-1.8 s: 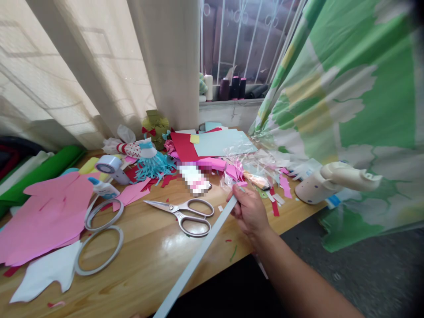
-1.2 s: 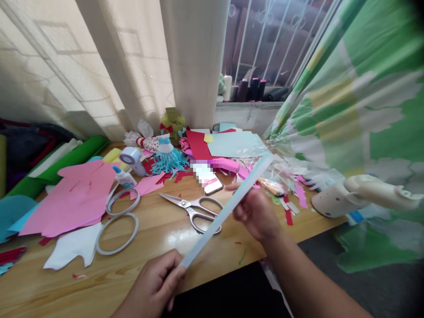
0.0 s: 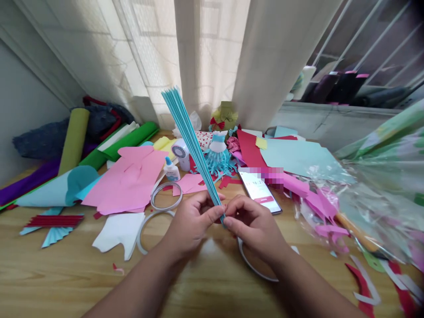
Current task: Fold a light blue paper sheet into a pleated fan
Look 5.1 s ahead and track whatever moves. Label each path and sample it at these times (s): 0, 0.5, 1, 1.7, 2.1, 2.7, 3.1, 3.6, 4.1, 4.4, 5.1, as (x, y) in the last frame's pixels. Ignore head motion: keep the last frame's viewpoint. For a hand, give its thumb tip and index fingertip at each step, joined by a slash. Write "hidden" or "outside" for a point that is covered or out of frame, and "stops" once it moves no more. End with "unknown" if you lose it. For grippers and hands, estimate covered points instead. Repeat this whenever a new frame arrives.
light blue pleated paper: (195, 155) (198, 154) (197, 149) (135, 246) (198, 238) (248, 258) (250, 258) (241, 268) (245, 269) (252, 274) (257, 288)
left hand: (227, 206)/(225, 198) (227, 208)/(228, 196) (227, 210)/(226, 194) (229, 215)/(227, 215) outside (232, 213)/(229, 203) (228, 213)/(220, 207) (215, 201)/(212, 209) (218, 205)/(215, 214) (223, 212)/(219, 225) (229, 223)/(221, 238)
right hand: (223, 220)/(228, 219) (225, 220)/(229, 215) (226, 217)/(226, 215) (237, 209)/(239, 201) (261, 188)/(268, 183) (242, 201)/(249, 179) (228, 210)/(228, 190) (218, 229)/(222, 210) (224, 229)/(222, 213) (225, 222)/(226, 218) (227, 228)/(228, 230)

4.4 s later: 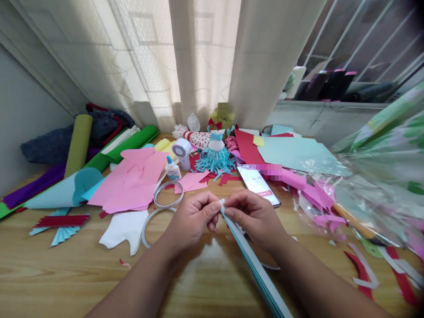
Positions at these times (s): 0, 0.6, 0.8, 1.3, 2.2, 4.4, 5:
light blue pleated paper: (251, 256) (256, 266) (255, 264) (252, 259) (251, 258) (240, 215) hidden
left hand: (223, 202)/(219, 215) (228, 211)/(221, 226) (227, 211)/(222, 229) (224, 205)/(221, 220) (222, 205)/(219, 218) (161, 175)/(157, 185) unknown
right hand: (225, 211)/(226, 208) (226, 216)/(228, 218) (228, 217)/(229, 220) (227, 211)/(227, 213) (226, 211)/(225, 213) unknown

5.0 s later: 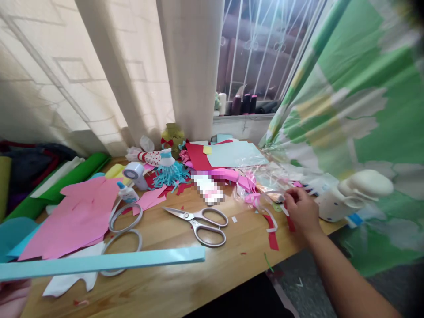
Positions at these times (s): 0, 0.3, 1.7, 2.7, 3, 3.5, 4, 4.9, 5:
light blue pleated paper: hidden hidden (207, 235) (199, 237) (197, 243) (192, 249) (184, 250) (180, 252) (178, 253)
white tape backing strip: (277, 196) (264, 210) stops
right hand: (287, 191)/(287, 191) (243, 221)/(238, 200) (195, 240)/(196, 234) (189, 245)/(197, 222) (190, 249)/(195, 242) (193, 255)/(195, 248) (193, 243)/(187, 239) (184, 243)/(184, 238) (185, 248)/(184, 237)

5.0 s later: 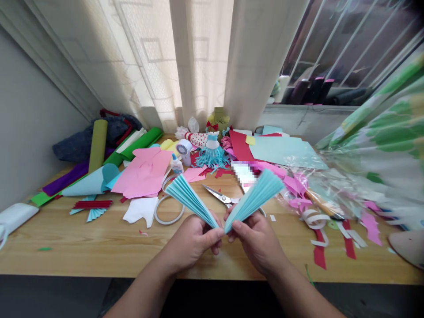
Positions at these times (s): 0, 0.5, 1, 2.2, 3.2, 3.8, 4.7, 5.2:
light blue pleated paper: (224, 225) (233, 227) (232, 233) (228, 227) (222, 219) (220, 200) (225, 199) (219, 205)
left hand: (227, 231)/(223, 238) (225, 224)/(226, 227) (230, 228)/(228, 234) (231, 240)/(229, 241) (222, 229)/(224, 240) (223, 234)/(224, 243) (220, 237)/(225, 241) (213, 212)/(212, 205)
right hand: (232, 224)/(229, 214) (229, 232)/(231, 229) (228, 241)/(230, 243) (234, 233)/(227, 216) (225, 221)/(223, 224) (222, 224)/(222, 228) (227, 222)/(226, 221) (219, 224)/(218, 217)

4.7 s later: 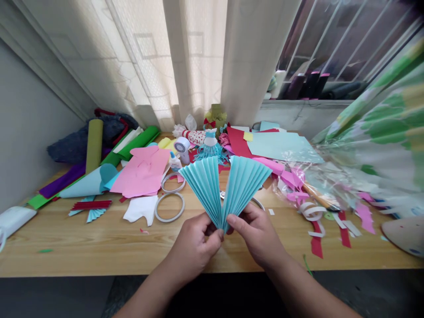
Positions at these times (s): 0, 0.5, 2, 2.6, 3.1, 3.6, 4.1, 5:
light blue pleated paper: (224, 194) (219, 201) (217, 203) (220, 210) (221, 212) (219, 217) (222, 216) (219, 221)
left hand: (220, 232)/(225, 235) (212, 207)/(211, 201) (217, 216)/(216, 214) (222, 218)/(220, 205) (219, 207)/(217, 199) (210, 203)/(208, 197) (222, 208)/(218, 196) (209, 205)/(210, 196)
right hand: (227, 216)/(226, 216) (219, 219)/(218, 212) (214, 212)/(212, 214) (222, 201)/(225, 204) (227, 199)/(230, 200) (226, 199)/(228, 196) (225, 198)/(231, 188) (224, 202)/(228, 181)

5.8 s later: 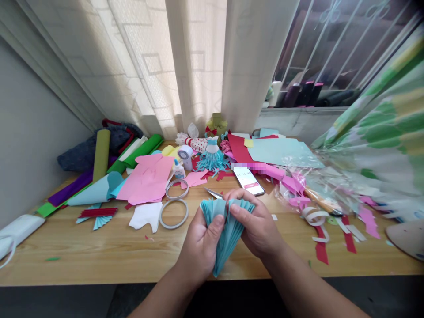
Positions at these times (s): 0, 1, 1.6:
light blue pleated paper: (225, 230) (226, 231) (229, 252)
left hand: (221, 212)/(224, 204) (221, 210)/(223, 202) (229, 222)/(233, 204)
right hand: (231, 206)/(231, 206) (227, 198)/(229, 198) (220, 196)/(217, 197)

